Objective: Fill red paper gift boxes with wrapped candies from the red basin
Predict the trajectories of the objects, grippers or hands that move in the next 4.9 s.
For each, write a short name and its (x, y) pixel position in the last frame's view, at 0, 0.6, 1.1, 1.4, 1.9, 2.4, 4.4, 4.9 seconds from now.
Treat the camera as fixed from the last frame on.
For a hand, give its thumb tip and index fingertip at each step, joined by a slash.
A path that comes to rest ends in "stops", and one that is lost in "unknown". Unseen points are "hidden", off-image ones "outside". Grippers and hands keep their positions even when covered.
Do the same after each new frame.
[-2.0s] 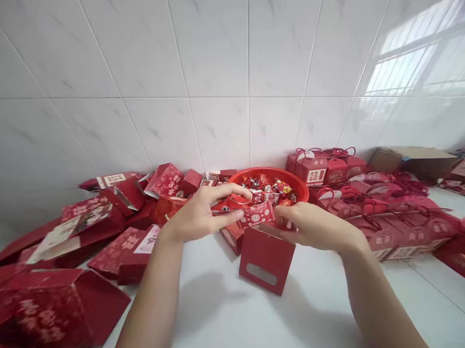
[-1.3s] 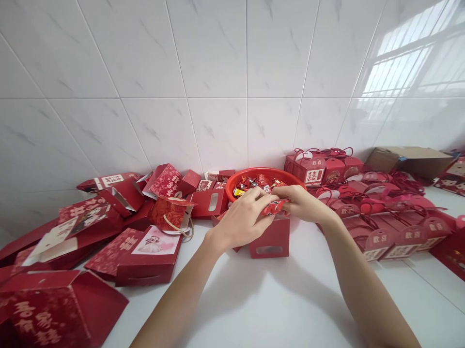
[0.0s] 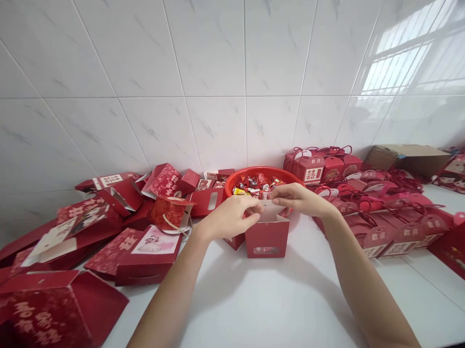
red gift box with oval window: (267, 235) (270, 249) (268, 242) (265, 238) (265, 235) (264, 235) outside outside
small wrapped candy: hidden hidden (274, 190) (266, 197) hidden hidden hidden hidden
left hand: (258, 215)/(264, 220) (257, 244)/(279, 243) (256, 229)/(271, 230) (253, 216)/(264, 202) (255, 217)/(263, 193) (250, 215)/(254, 215) (243, 216)/(244, 211) (242, 215)/(244, 211)
right hand: (271, 201)/(271, 206) (277, 188)/(274, 189) (273, 196)/(278, 193) (270, 201)/(270, 200) (272, 221)/(267, 196) (276, 218)/(272, 213) outside unknown

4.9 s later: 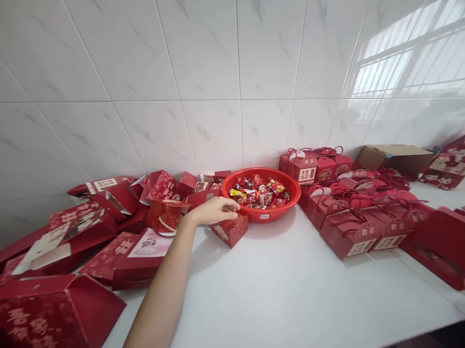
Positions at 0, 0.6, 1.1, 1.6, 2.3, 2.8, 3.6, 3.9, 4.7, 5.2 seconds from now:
red gift box with oval window: (201, 198) (208, 201) (206, 203) (197, 196) (266, 252) (264, 253) (257, 260) (256, 257) (260, 246) (258, 243)
left hand: (238, 215)/(241, 211) (210, 195)/(204, 194) (204, 194)/(189, 197) (182, 185)/(180, 180) (267, 229)/(273, 237) (262, 221)/(277, 229) (267, 229)/(267, 242) (261, 225)/(267, 233) (268, 216)/(275, 210) (249, 194)/(252, 193)

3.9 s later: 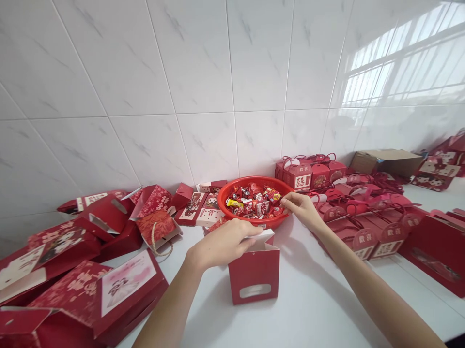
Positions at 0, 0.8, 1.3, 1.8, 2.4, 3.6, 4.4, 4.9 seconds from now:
red gift box with oval window: (254, 272) (258, 259) stops
handful of wrapped candies: hidden hidden (254, 200) (265, 194) (266, 198) (262, 196) stops
left hand: (257, 238)/(264, 245) (264, 228)/(271, 220) (245, 204)/(248, 203) (256, 224)/(260, 213) (259, 221)/(260, 221) (251, 190)/(252, 194) (252, 187)/(251, 190) (255, 187)/(252, 191)
right hand: (279, 199)/(281, 206) (269, 220)/(266, 218) (260, 203)/(261, 201) (265, 191)/(267, 189) (267, 184)/(268, 186) (271, 176)/(270, 183) (265, 186)/(265, 188) (271, 178)/(272, 186)

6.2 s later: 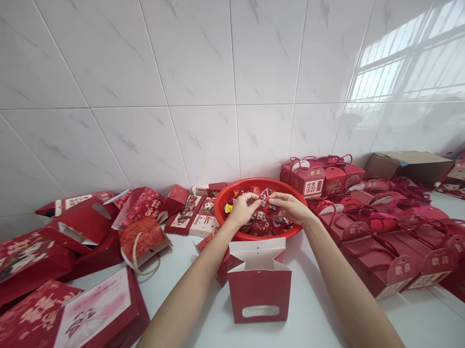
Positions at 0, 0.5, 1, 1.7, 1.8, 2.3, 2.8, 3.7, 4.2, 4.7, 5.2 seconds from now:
red gift box with oval window: (260, 287) (260, 287) (260, 287) (260, 287) (260, 287) (260, 287) (260, 287) (259, 280) (259, 279) (259, 311) (265, 317)
handful of wrapped candies: (264, 206) (274, 210) (275, 208) (266, 202) (266, 202) (262, 197) (261, 203) (263, 234) (261, 262) hidden hidden
left hand: (261, 201)/(260, 200) (269, 239)/(274, 240) (273, 236)/(275, 236) (259, 202)/(259, 197) (260, 200)/(260, 196) (255, 189)/(253, 187) (245, 217)/(243, 201) (255, 272)/(250, 246) (253, 273)/(252, 245) (245, 311)/(251, 277) (253, 317)/(257, 281)
right hand: (268, 200)/(271, 201) (276, 189)/(279, 193) (276, 195)/(282, 192) (280, 190)/(281, 185) (279, 192)/(281, 186) (274, 191)/(274, 183) (279, 213)/(273, 193) (269, 244)/(250, 238) (263, 252)/(245, 242) (277, 200)/(274, 199) (270, 208)/(261, 208)

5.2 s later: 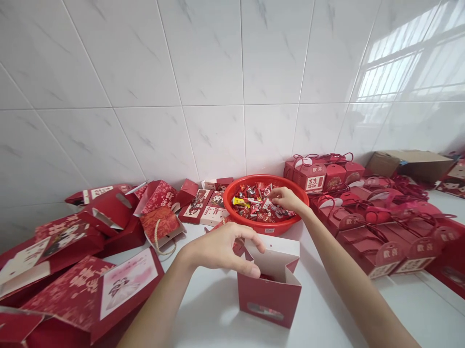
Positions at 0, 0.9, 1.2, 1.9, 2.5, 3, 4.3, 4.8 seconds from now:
red gift box with oval window: (269, 287) (268, 285) (258, 256) (259, 253) (259, 253) (259, 254) hidden hidden
left hand: (261, 279)/(263, 257) (262, 277)/(267, 254) (256, 241)/(254, 221) (256, 237)/(256, 219) (250, 232)/(250, 234) (252, 239)/(251, 239) (254, 248)/(255, 240) (250, 251)/(255, 244)
right hand: (274, 201)/(265, 201) (265, 211)/(262, 208) (259, 193)/(261, 191) (268, 232)/(259, 205) (268, 231)/(266, 226) (265, 231)/(270, 232) outside unknown

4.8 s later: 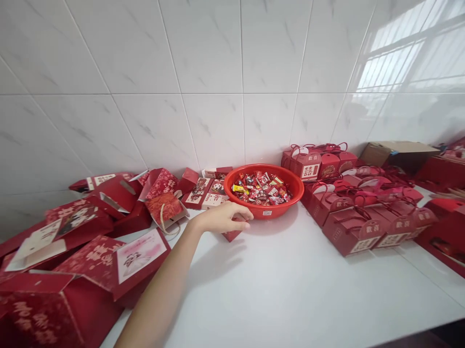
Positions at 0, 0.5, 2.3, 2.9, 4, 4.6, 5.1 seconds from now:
red gift box with pink wedding picture: (140, 263) (140, 263) (152, 263) (232, 243) (263, 252) (260, 251) (260, 251)
left hand: (250, 227)/(254, 223) (236, 195)/(237, 190) (136, 241)/(134, 230) (215, 213)/(217, 211) (266, 226)/(270, 229) (256, 196)/(255, 193) (253, 192)/(257, 179)

